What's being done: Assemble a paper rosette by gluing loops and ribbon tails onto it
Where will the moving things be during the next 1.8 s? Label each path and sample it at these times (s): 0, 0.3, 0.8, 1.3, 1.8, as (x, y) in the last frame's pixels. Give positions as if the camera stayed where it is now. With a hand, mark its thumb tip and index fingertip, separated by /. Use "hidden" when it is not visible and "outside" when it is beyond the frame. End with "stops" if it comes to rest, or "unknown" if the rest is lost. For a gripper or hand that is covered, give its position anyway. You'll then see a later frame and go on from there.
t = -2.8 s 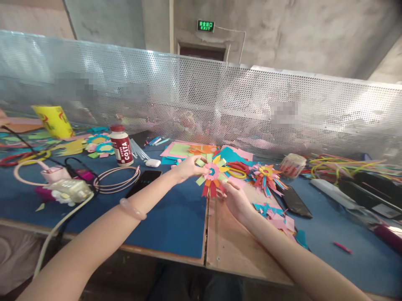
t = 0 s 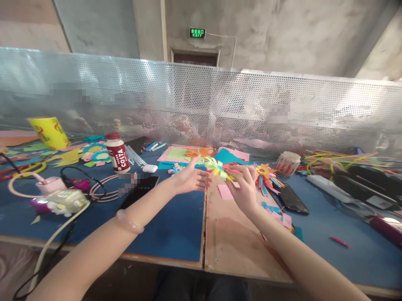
multicolored paper rosette with green loops and red tails: (217, 169) (215, 172) (218, 179) (220, 183) (220, 184)
left hand: (203, 157)/(212, 174) (213, 168)/(211, 170) (216, 173)/(219, 172) (219, 176)/(218, 182) (219, 178)/(217, 181)
right hand: (225, 177)/(225, 173) (229, 182)/(221, 176) (224, 176)/(222, 178) (226, 178)/(226, 187) (227, 179)/(223, 180)

